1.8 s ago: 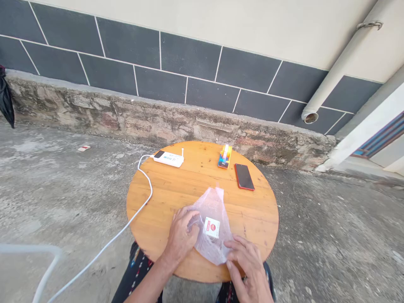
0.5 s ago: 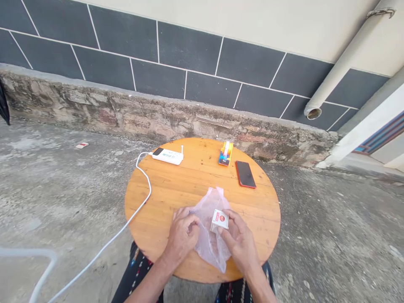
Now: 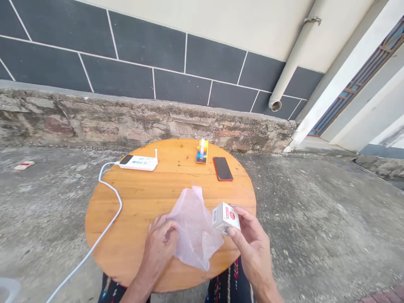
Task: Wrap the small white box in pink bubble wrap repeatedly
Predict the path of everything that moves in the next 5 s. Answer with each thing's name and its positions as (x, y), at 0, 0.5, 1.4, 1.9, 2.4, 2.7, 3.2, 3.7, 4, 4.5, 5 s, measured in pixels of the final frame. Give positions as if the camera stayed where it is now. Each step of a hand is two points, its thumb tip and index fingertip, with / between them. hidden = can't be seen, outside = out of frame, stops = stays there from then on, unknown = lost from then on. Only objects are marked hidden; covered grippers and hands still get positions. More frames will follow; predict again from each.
small white box with red logo: (226, 219) (281, 240) (224, 193) stops
pink bubble wrap sheet: (194, 227) (193, 228) (194, 229) (189, 229) (189, 229) (189, 228) (189, 221) (189, 221) (188, 233) (188, 231) (184, 223)
left hand: (172, 231)/(178, 235) (174, 230)/(178, 235) (174, 227)/(179, 218) (176, 222)/(179, 215) (171, 228)/(171, 208) (170, 234)/(173, 207) (169, 229)/(169, 206) (178, 226)/(178, 211) (179, 241)/(167, 268) (178, 230)/(183, 212) (173, 221)/(180, 205)
right hand: (231, 228)/(234, 210) (286, 246)/(292, 235) (232, 199)/(227, 188) (199, 226)/(184, 227) (209, 246)/(203, 249) (194, 224)/(184, 209) (199, 202)/(201, 187) (197, 207)/(195, 194) (199, 207)/(194, 200) (202, 207)/(196, 197) (205, 203)/(199, 197)

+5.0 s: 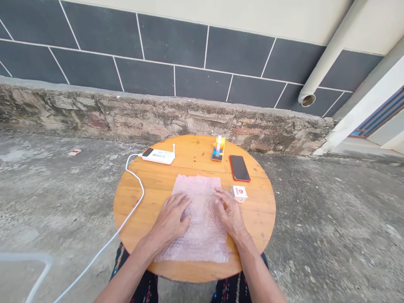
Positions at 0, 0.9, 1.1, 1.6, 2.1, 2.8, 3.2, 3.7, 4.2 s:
left hand: (186, 215)/(193, 200) (193, 219)/(195, 202) (193, 219)/(194, 202) (192, 218)/(194, 200) (189, 199)/(191, 188) (189, 199)/(192, 185) (192, 203)/(194, 192) (188, 213)/(198, 197) (187, 212)/(197, 197)
right hand: (218, 202)/(212, 195) (242, 246)/(234, 240) (212, 216)/(200, 204) (216, 208)/(209, 199) (205, 196)/(204, 185) (205, 196)/(205, 185) (205, 196)/(205, 185) (207, 198)/(202, 189) (236, 234)/(228, 227)

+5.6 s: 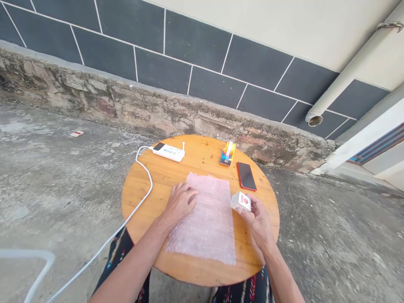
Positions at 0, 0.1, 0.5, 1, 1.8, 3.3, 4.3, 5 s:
small white box with red logo: (241, 202) (226, 203) (205, 208) (206, 208) (207, 208) (211, 213) stops
left hand: (192, 199)/(198, 196) (192, 199)/(198, 196) (193, 199)/(198, 195) (193, 199)/(199, 195) (192, 200)/(199, 195) (189, 197)/(195, 194) (184, 214)/(192, 211) (192, 229)/(194, 218)
right hand: (239, 207)/(243, 196) (227, 210)/(231, 196) (207, 217)/(209, 198) (208, 216)/(210, 198) (211, 217)/(213, 198) (222, 210)/(219, 201) (226, 223)/(222, 217) (221, 250)/(214, 253)

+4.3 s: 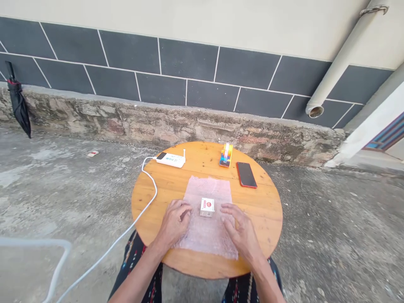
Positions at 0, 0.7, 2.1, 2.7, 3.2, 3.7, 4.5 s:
pink bubble wrap sheet: (207, 216) (206, 210) (209, 200) stops
left hand: (185, 213)/(193, 211) (192, 226)/(194, 216) (203, 205)/(200, 209) (205, 208)/(201, 212) (202, 208)/(203, 212) (182, 202)/(181, 207) (192, 212)/(190, 213)
right hand: (224, 218)/(219, 212) (221, 244)/(214, 248) (229, 213)/(225, 215) (239, 218)/(239, 211) (213, 219)/(202, 212) stops

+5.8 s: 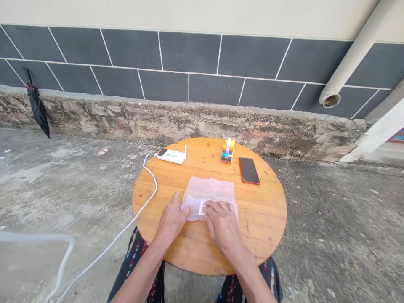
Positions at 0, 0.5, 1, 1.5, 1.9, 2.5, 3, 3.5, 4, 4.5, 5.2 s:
pink bubble wrap sheet: (210, 199) (211, 199) (216, 197) (217, 198) (217, 198) (218, 202) (217, 203) (215, 200) (212, 198) (211, 197) (206, 195)
left hand: (189, 206)/(180, 192) (194, 204)/(192, 208) (201, 207)/(202, 209) (199, 218)/(206, 211) (201, 212)/(208, 215) stops
right hand: (209, 213)/(202, 211) (208, 214)/(202, 213) (208, 213)/(202, 212) (212, 215)/(206, 198) (212, 215)/(206, 199) (238, 213)/(239, 204) (226, 216)/(224, 212) (220, 210)/(222, 216) (218, 209)/(221, 214) (212, 210)/(214, 205) (209, 215)/(201, 203)

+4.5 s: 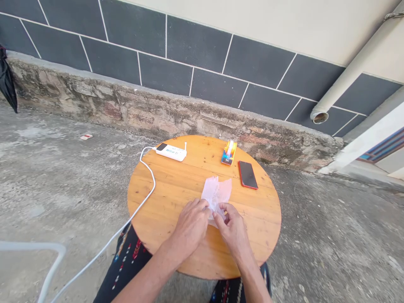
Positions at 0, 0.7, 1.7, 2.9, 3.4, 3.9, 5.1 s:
right hand: (217, 213)/(218, 208) (214, 219)/(206, 206) (215, 216)/(210, 198) (217, 220)/(212, 199) (219, 218)/(214, 206) (222, 198)/(217, 194) (218, 196)/(211, 196)

